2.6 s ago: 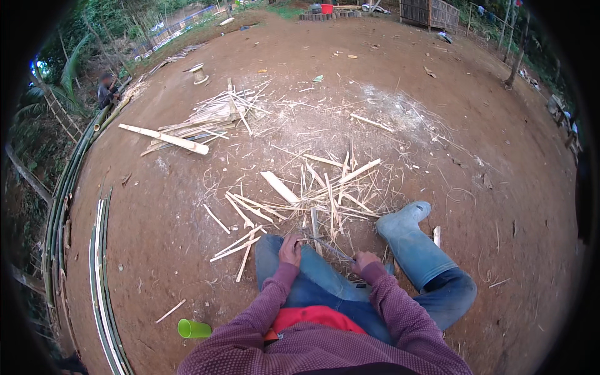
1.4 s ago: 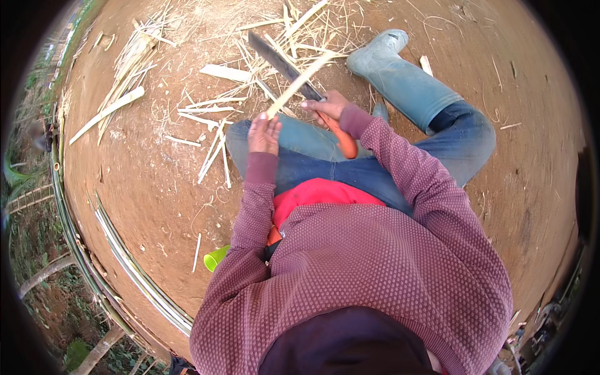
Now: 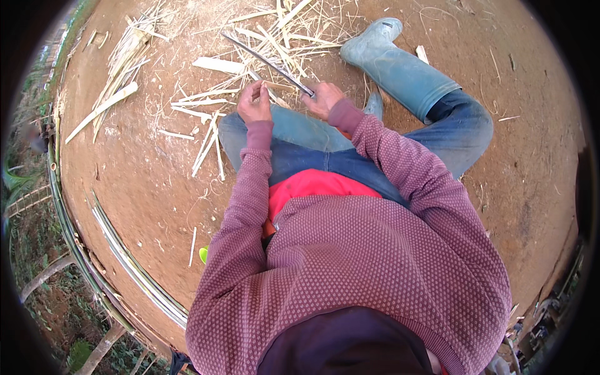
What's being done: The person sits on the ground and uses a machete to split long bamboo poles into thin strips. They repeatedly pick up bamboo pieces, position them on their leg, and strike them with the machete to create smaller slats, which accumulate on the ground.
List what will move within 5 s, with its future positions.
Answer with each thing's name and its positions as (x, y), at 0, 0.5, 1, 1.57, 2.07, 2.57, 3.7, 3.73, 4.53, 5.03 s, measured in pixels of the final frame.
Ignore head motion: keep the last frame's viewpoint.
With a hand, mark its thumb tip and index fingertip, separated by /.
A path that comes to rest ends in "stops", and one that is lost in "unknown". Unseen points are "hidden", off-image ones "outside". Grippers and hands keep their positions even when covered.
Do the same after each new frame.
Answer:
machete with orange handle: (284, 74) (274, 81) (273, 82) (289, 91) (307, 97) (312, 98) (316, 69) (310, 70) (273, 105) (274, 105)
thin pale bamboo strip: (277, 99) (279, 102) (281, 101) (266, 89) (255, 90) (260, 92) (243, 74) (244, 85) (266, 107) (264, 108)
left hand: (264, 87)/(260, 83) (267, 86)/(265, 84) (267, 88)/(265, 85) (248, 88)/(246, 88) (239, 90)/(238, 93) (238, 95)/(238, 96) (220, 89)/(217, 87) (227, 92)/(223, 90) (260, 113)/(258, 109) (261, 112)/(258, 108)
right hand: (302, 96)/(307, 95) (299, 102)/(293, 92) (297, 105)/(294, 97) (313, 110)/(320, 109) (325, 113)/(331, 110) (334, 113)/(338, 109) (326, 91)/(337, 91) (323, 91)/(335, 91) (301, 122)/(300, 115) (300, 124)/(301, 118)

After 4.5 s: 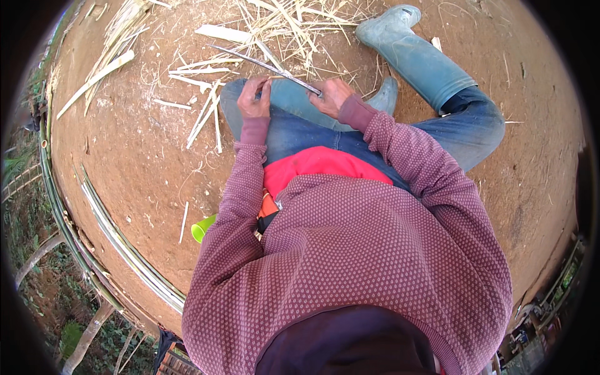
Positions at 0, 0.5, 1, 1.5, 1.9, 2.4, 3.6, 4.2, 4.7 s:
machete with orange handle: (284, 75) (284, 76) (297, 82) (298, 80) (322, 81) (333, 82) (332, 77) (341, 73) (341, 72)
thin pale bamboo strip: (276, 77) (273, 78) (267, 82) (261, 78) (271, 77) (280, 77) (277, 67) (171, 68) hidden
left hand: (269, 83)/(266, 79) (270, 81)/(267, 77) (264, 81)/(261, 79) (257, 81)/(253, 78) (261, 82)/(257, 80) (264, 79)/(261, 76) (269, 72)/(268, 69) (167, 48)/(164, 46) (185, 75)/(172, 72)
right hand: (312, 96)/(311, 89) (311, 98)/(311, 92) (321, 97)/(323, 95) (332, 93)/(337, 89) (346, 96)/(349, 89) (361, 92)/(364, 88) stops

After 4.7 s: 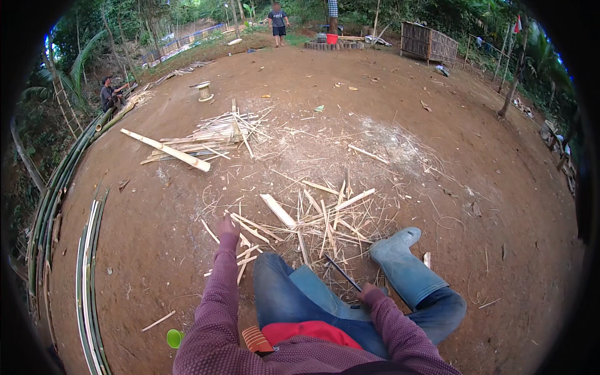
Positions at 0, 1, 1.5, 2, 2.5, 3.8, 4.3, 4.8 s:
machete with orange handle: (347, 277) (345, 275) (348, 253) (351, 253) (340, 250) (324, 255) (319, 254) (316, 259)
flat tan bamboo strip: (242, 262) (237, 259) (263, 203) (306, 225) (313, 243) (312, 250) (314, 260) (310, 252)
left hand: (237, 223)/(229, 213) (238, 268)/(234, 265) (259, 205)/(264, 201) (308, 236)/(309, 234) (312, 242)/(310, 238) (316, 251)/(315, 247) (309, 249)/(307, 246) (299, 244)/(299, 241)
right hand: (356, 295)/(364, 292) (353, 294)/(360, 290) (355, 276)/(361, 278) (356, 275)/(358, 278) (345, 275)/(347, 277) (332, 278)/(336, 281) (327, 277)/(330, 279) (325, 281)/(328, 281)

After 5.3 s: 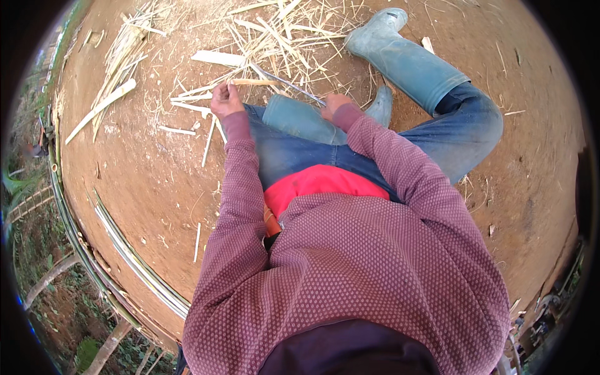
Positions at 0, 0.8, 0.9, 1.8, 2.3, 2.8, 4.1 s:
machete with orange handle: (302, 92) (303, 90) (297, 89) (293, 88) (279, 107) (287, 103) (308, 90)
flat tan bamboo strip: (250, 82) (248, 79) (244, 78) (255, 90) (249, 106) (248, 104) (251, 94)
left hand: (230, 82)/(228, 83) (226, 79)/(225, 80) (225, 79)/(225, 82) (241, 103)/(238, 98) (244, 114)/(243, 108) (243, 112)/(240, 107) (236, 109)/(233, 105)
right hand: (321, 108)/(328, 106) (326, 107)/(329, 102) (322, 107)/(326, 102) (314, 107)/(320, 105) (311, 115)/(314, 112) (316, 115)/(322, 111) (331, 106)/(334, 102)

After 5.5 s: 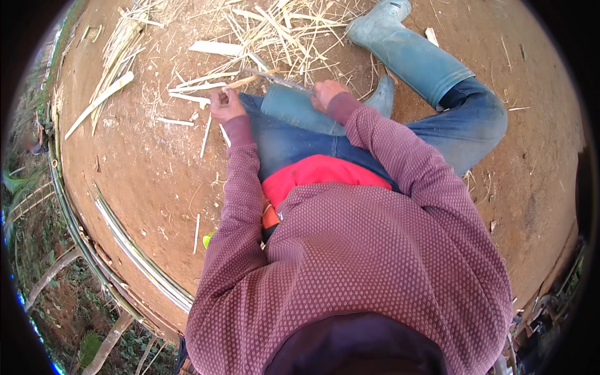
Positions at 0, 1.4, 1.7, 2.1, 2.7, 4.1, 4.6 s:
machete with orange handle: (289, 83) (312, 70) (314, 66) (281, 66) (285, 68) (308, 46) (280, 58)
flat tan bamboo strip: (246, 81) (254, 60) (250, 63) (251, 64) (252, 72) (274, 48) (245, 65)
left hand: (225, 87)/(227, 88) (234, 65)/(235, 67) (230, 71)/(230, 69) (238, 72)/(235, 65) (242, 80)/(241, 72) (275, 67)/(278, 70) (276, 69)/(285, 67)
right hand: (315, 98)/(319, 95) (335, 90)/(337, 85) (334, 86)/(339, 85) (303, 87)/(311, 86) (307, 87)/(316, 86) (324, 68)/(333, 72) (319, 75)/(315, 62)

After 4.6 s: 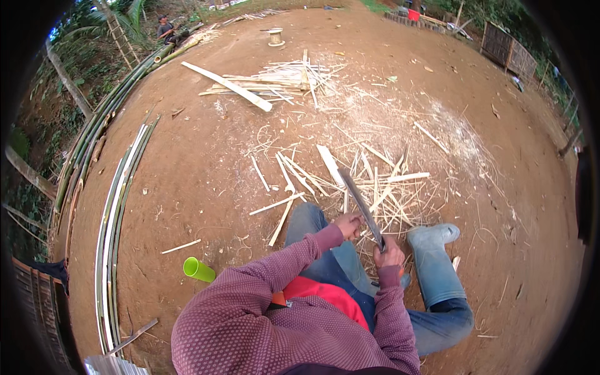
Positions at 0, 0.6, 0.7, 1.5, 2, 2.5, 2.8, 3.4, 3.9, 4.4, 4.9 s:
machete with orange handle: (367, 217) (347, 224) (346, 226) (399, 233) (354, 226) (359, 227) (362, 223) (399, 214) (364, 213) (353, 207) (368, 212)
flat tan bamboo strip: (346, 202) (353, 224) (355, 223) (336, 229) (344, 217) (319, 235) (312, 238) (314, 214) (329, 210) (314, 201) (319, 201)
left hand: (358, 221)/(363, 225) (347, 231)/(354, 230) (347, 232)/(355, 227) (340, 224)/(348, 220) (352, 220)/(358, 216) (337, 223)/(343, 223) (331, 225)/(338, 225) (314, 217)/(317, 209) (330, 209)/(329, 198) (310, 202)/(312, 193) (303, 186)/(306, 181)
right hand: (377, 247)/(382, 237) (364, 249)/(370, 242) (363, 248)/(368, 242) (393, 240)/(398, 233) (363, 250)/(370, 248) (364, 250)/(369, 249) (369, 253)/(372, 249) (384, 242)/(382, 239) (351, 247)/(349, 243) (342, 247)/(343, 243) (365, 247)/(365, 246)

